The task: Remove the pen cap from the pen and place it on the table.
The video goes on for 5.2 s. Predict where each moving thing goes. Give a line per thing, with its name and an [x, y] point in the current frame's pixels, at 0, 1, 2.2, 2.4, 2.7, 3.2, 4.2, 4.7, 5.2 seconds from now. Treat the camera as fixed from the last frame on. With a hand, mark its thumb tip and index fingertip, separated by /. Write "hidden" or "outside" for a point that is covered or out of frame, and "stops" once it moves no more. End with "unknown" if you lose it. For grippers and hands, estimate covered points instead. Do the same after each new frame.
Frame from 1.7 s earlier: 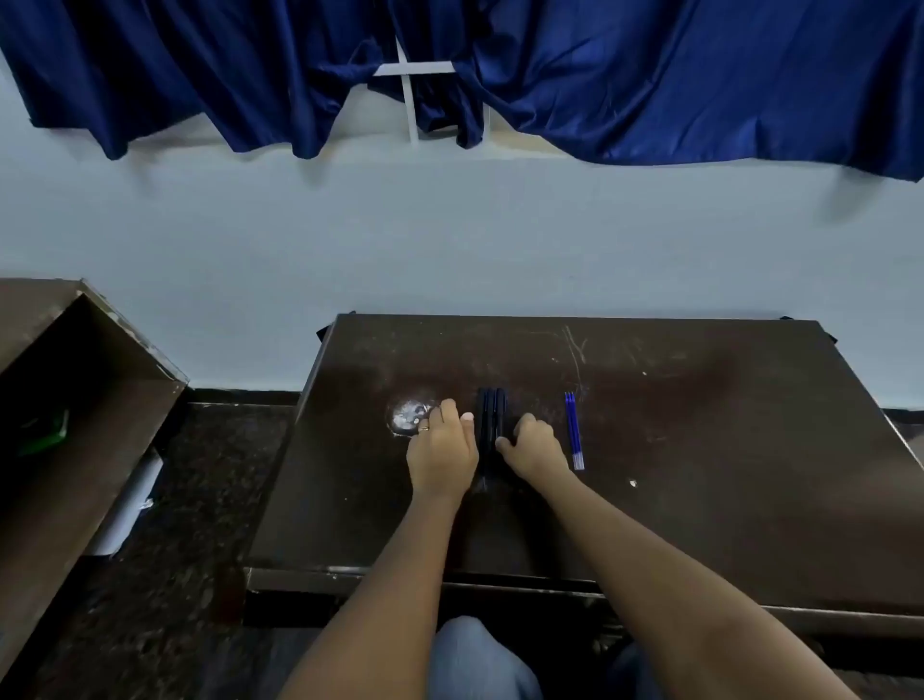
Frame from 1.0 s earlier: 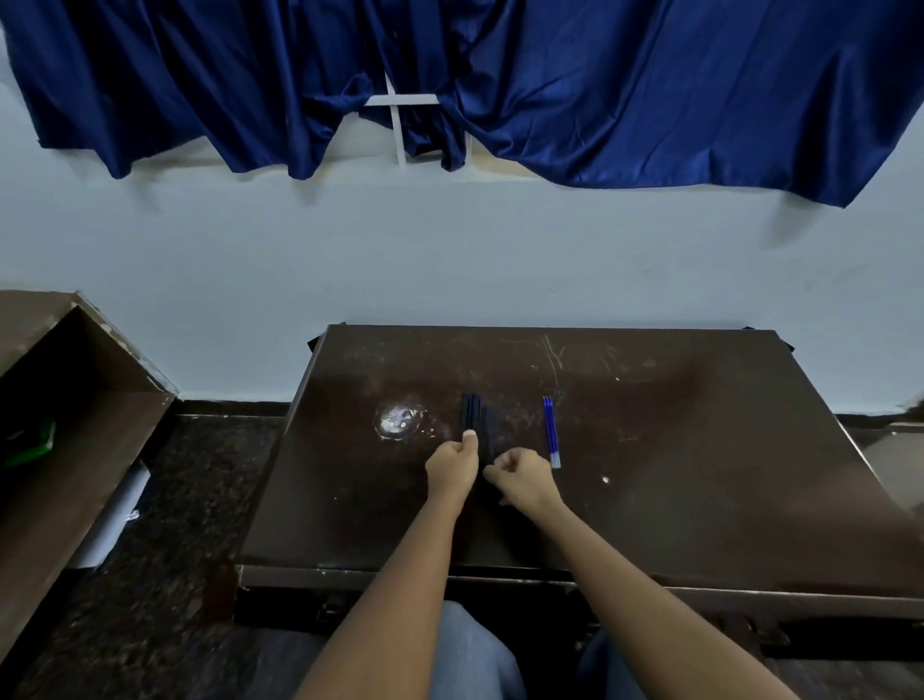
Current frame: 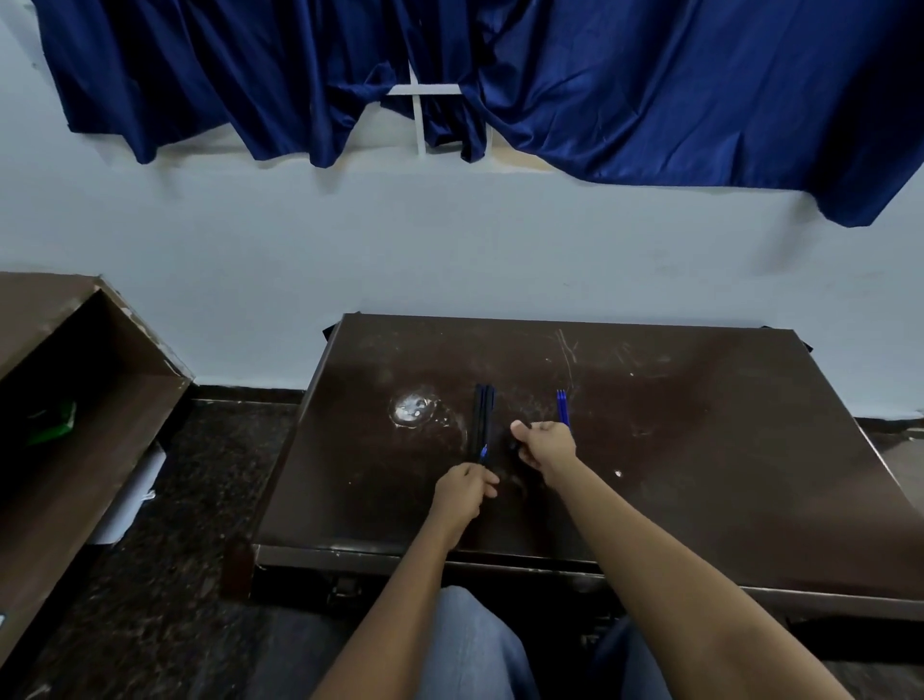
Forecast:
black pen barrel: [478, 471] [500, 444] [534, 446] [548, 448] [546, 507] [556, 493] [528, 487] [497, 471] [463, 475]
blue-tipped pen grip section: [484, 452] [521, 413] [610, 431] [631, 449] [674, 463] [653, 439] [583, 423] [541, 384] [538, 405]
blue ink cartridge: hidden hidden hidden hidden hidden hidden hidden [523, 436] [474, 420]
left hand: [479, 472]/[498, 484] [505, 432]/[525, 456] [541, 432]/[559, 458] [554, 438]/[567, 477] [581, 439]/[598, 523] [588, 421]/[617, 486] [546, 427]/[586, 468] [508, 428]/[539, 425] [465, 445]/[491, 443]
right hand: [514, 424]/[519, 434] [505, 413]/[509, 437] [559, 376]/[592, 483] [558, 386]/[617, 464] [588, 392]/[598, 486] [607, 393]/[559, 385] [551, 396]/[530, 377] [530, 392]/[508, 367] [534, 411]/[537, 411]

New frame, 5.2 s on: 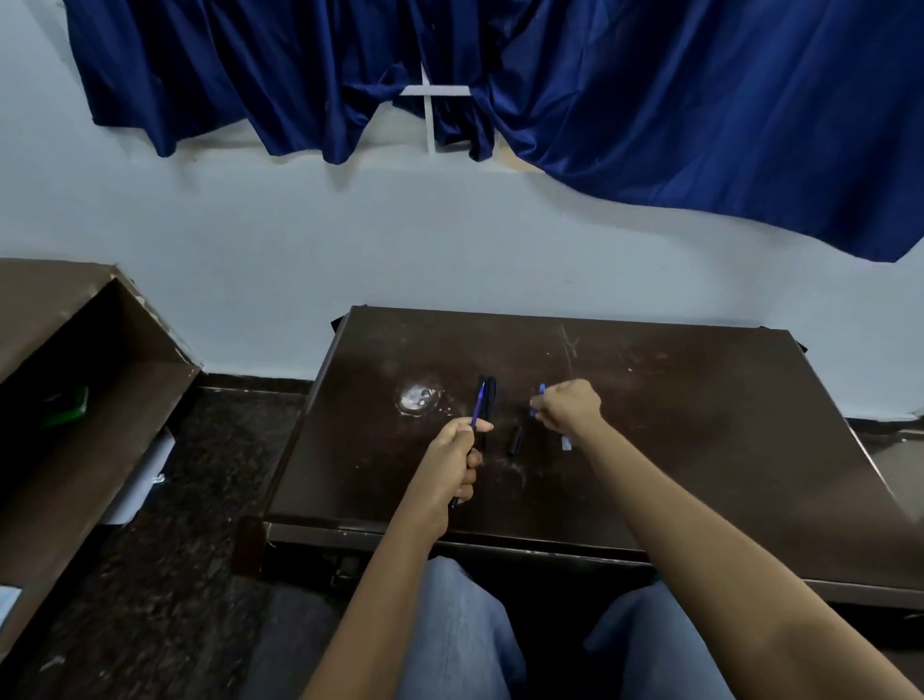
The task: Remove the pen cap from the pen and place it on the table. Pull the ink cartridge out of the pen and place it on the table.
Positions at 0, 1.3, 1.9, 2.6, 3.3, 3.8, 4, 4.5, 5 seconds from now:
black pen barrel: [466, 458] [479, 446] [480, 442] [491, 447] [495, 456] [498, 439] [501, 431] [501, 434] [495, 435]
blue-tipped pen grip section: [539, 395] [551, 441] stops
blue ink cartridge: [478, 406] [517, 354] [492, 367] [504, 373] stops
blue ink cartridge: hidden [561, 411] [561, 411] [561, 411] [565, 410] [572, 373] [566, 369] [518, 404] [507, 409]
left hand: [468, 430]/[493, 428] [481, 424]/[499, 427] [482, 419]/[502, 423] [498, 420]/[518, 426] [500, 429]/[521, 436] [508, 418]/[533, 429] [510, 415]/[536, 425] [505, 415]/[535, 422] [497, 422]/[525, 423]
right hand: [534, 402]/[537, 402] [514, 351]/[504, 345] [498, 362]/[493, 367] [572, 384]/[570, 387] [561, 413]/[576, 410] [570, 374]/[562, 383] [565, 366]/[558, 371] [540, 404]/[527, 398] [550, 434]/[556, 435]

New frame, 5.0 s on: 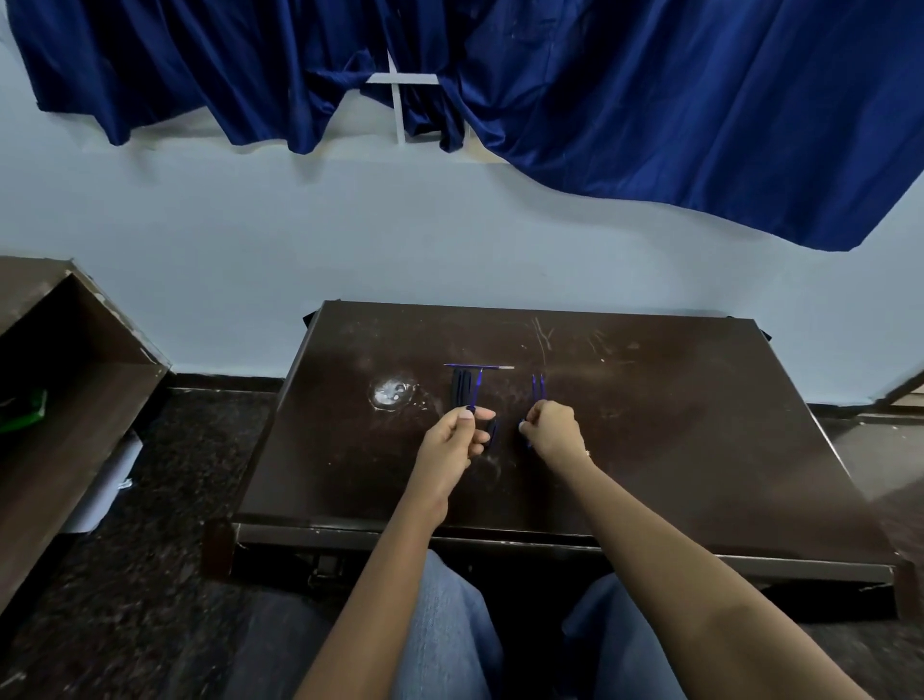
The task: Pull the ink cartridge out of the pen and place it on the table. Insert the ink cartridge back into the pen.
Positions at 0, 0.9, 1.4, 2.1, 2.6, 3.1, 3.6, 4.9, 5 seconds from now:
black pen barrel: [466, 427] [476, 423] [489, 439] [496, 457] [498, 464] [490, 480] [497, 469] [506, 461] [507, 455]
blue-tipped pen grip section: [527, 432] [532, 348] [553, 339] [551, 361] [542, 380] [542, 393] [552, 388] stops
blue ink cartridge: [475, 400] [492, 399] [514, 422] [526, 449] hidden hidden hidden hidden hidden
left hand: [468, 414]/[496, 414] [481, 407]/[513, 411] [497, 415]/[533, 424] [503, 435]/[543, 445] [504, 430]/[539, 465] [489, 429]/[541, 473] [501, 443]/[536, 469] stops
right hand: [523, 425]/[529, 426] [527, 352]/[523, 349] [549, 342]/[542, 341] [545, 372]/[537, 367] [538, 395]/[529, 389] [536, 407]/[527, 397] [544, 390]/[533, 404] [555, 400]/[536, 384] [562, 392]/[530, 372]

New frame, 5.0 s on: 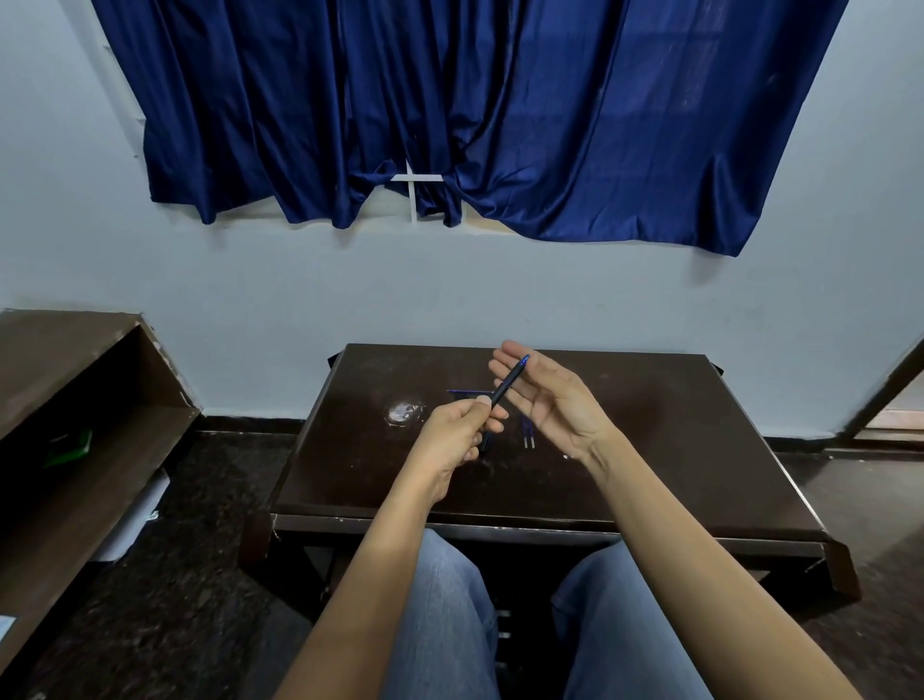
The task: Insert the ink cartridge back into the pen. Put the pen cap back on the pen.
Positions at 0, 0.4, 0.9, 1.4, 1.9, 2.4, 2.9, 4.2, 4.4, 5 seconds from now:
black pen barrel: [488, 406] [483, 405] [482, 406] [475, 412] [463, 403] [445, 419] [444, 419] [467, 422] [474, 428] [494, 411]
black pen cap: hidden hidden hidden hidden hidden [482, 439] [491, 410] [485, 416] [487, 419] [495, 402]
blue-tipped pen grip section: [518, 368] [514, 368] [512, 369] [503, 379] [492, 383] [462, 400] [460, 401] hidden hidden hidden
left hand: [485, 395]/[507, 414] [483, 397]/[505, 412] [479, 397]/[501, 415] [473, 407]/[491, 425] [459, 402]/[464, 414] [441, 425]/[457, 434] [441, 425]/[457, 436] [461, 433]/[470, 443] [468, 441]/[474, 440] [471, 442]/[465, 429]
right hand: [522, 362]/[503, 352] [517, 373]/[498, 359] [507, 376]/[496, 364] [498, 383]/[491, 374] [484, 382]/[480, 384] [480, 435]/[478, 424] [488, 417]/[496, 399] [460, 421]/[494, 408] [471, 429]/[489, 427] [496, 414]/[499, 417]

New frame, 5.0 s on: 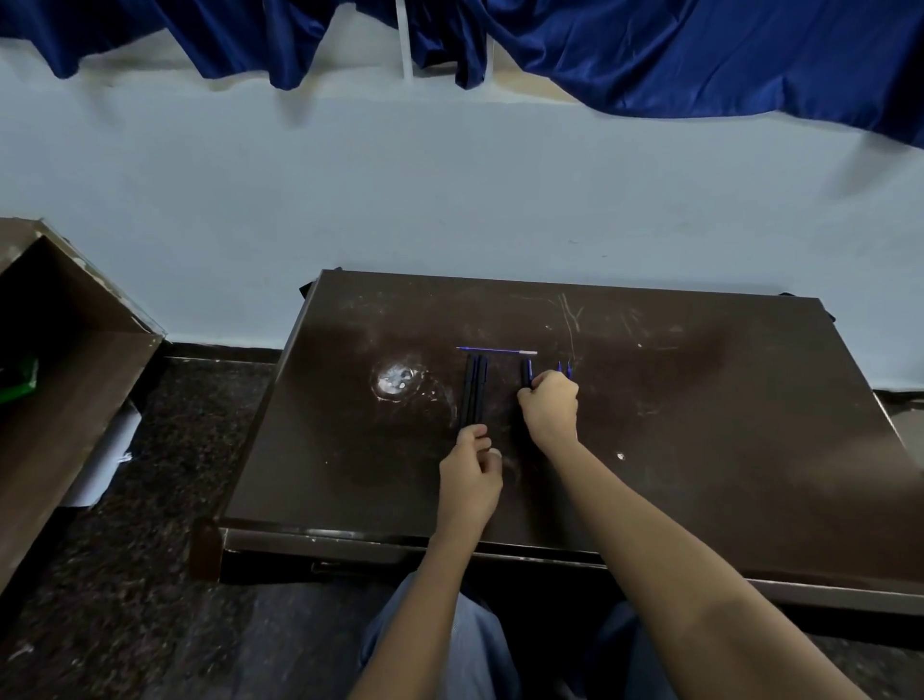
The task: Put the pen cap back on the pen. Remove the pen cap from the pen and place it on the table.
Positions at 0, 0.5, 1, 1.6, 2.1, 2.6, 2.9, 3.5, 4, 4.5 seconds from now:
black pen barrel: [479, 394] [479, 394] [479, 394] [492, 408] [483, 448] [503, 466] [512, 482] [468, 487] [448, 475] [452, 470]
black pen cap: [482, 369] [482, 369] [482, 369] [488, 382] [502, 401] [524, 431] [536, 450] [551, 421] [518, 424] [512, 428]
blue-tipped pen grip section: hidden hidden hidden hidden hidden hidden hidden [478, 452] [454, 442] [459, 434]
left hand: [492, 447]/[483, 422] [493, 450]/[487, 425] [477, 446]/[472, 423] [466, 445]/[465, 426] [468, 424]/[477, 417] [491, 461]/[513, 488] [504, 472]/[525, 495] [475, 470]/[500, 473] [455, 471]/[473, 473] [452, 461]/[475, 462]
right hand: [527, 392]/[530, 396] [534, 394]/[535, 400] [488, 395]/[501, 389] [492, 426]/[500, 426] [482, 463]/[483, 452] [511, 434]/[506, 447] [516, 444]/[525, 473] [548, 403]/[550, 413] [507, 431]/[520, 427] [501, 424]/[518, 421]

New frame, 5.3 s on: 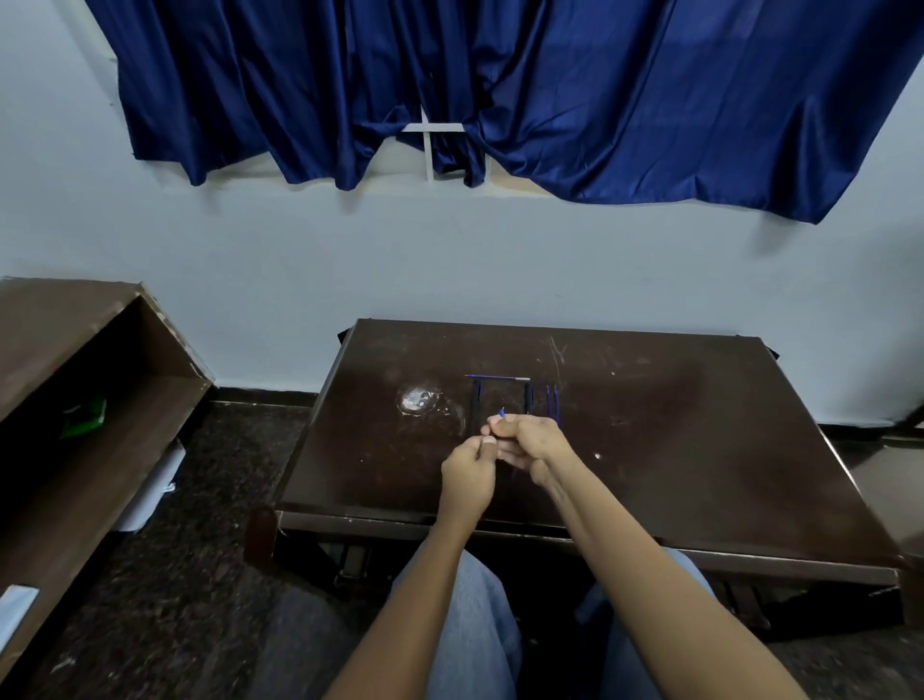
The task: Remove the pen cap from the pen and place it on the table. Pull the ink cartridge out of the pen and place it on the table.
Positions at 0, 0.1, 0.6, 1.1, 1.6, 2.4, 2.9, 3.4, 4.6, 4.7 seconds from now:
black pen barrel: [487, 445] [487, 444] [483, 434] [485, 433] [478, 436] [477, 445] [474, 457] [469, 459] [467, 443] [466, 444]
blue-tipped pen grip section: [500, 417] [502, 416] [494, 397] [496, 404] [489, 407] [487, 418] [510, 383] [499, 429] stops
blue ink cartridge: hidden hidden hidden hidden hidden hidden [486, 424] [477, 427] [496, 367] [496, 370]
left hand: [489, 439]/[500, 460] [491, 435]/[501, 456] [488, 419]/[500, 440] [488, 427]/[503, 445] [483, 433]/[497, 448] [482, 435]/[495, 450] [476, 441]/[495, 441] [470, 444]/[487, 445] [470, 423]/[488, 424] [469, 423]/[487, 423]
right hand: [490, 425]/[486, 422] [491, 423]/[486, 420] [488, 407]/[475, 397] [485, 412]/[481, 404] [483, 417]/[474, 408] [479, 428]/[473, 423] [506, 387]/[504, 380] [491, 432]/[501, 426] [508, 366]/[496, 367] [508, 368]/[496, 370]

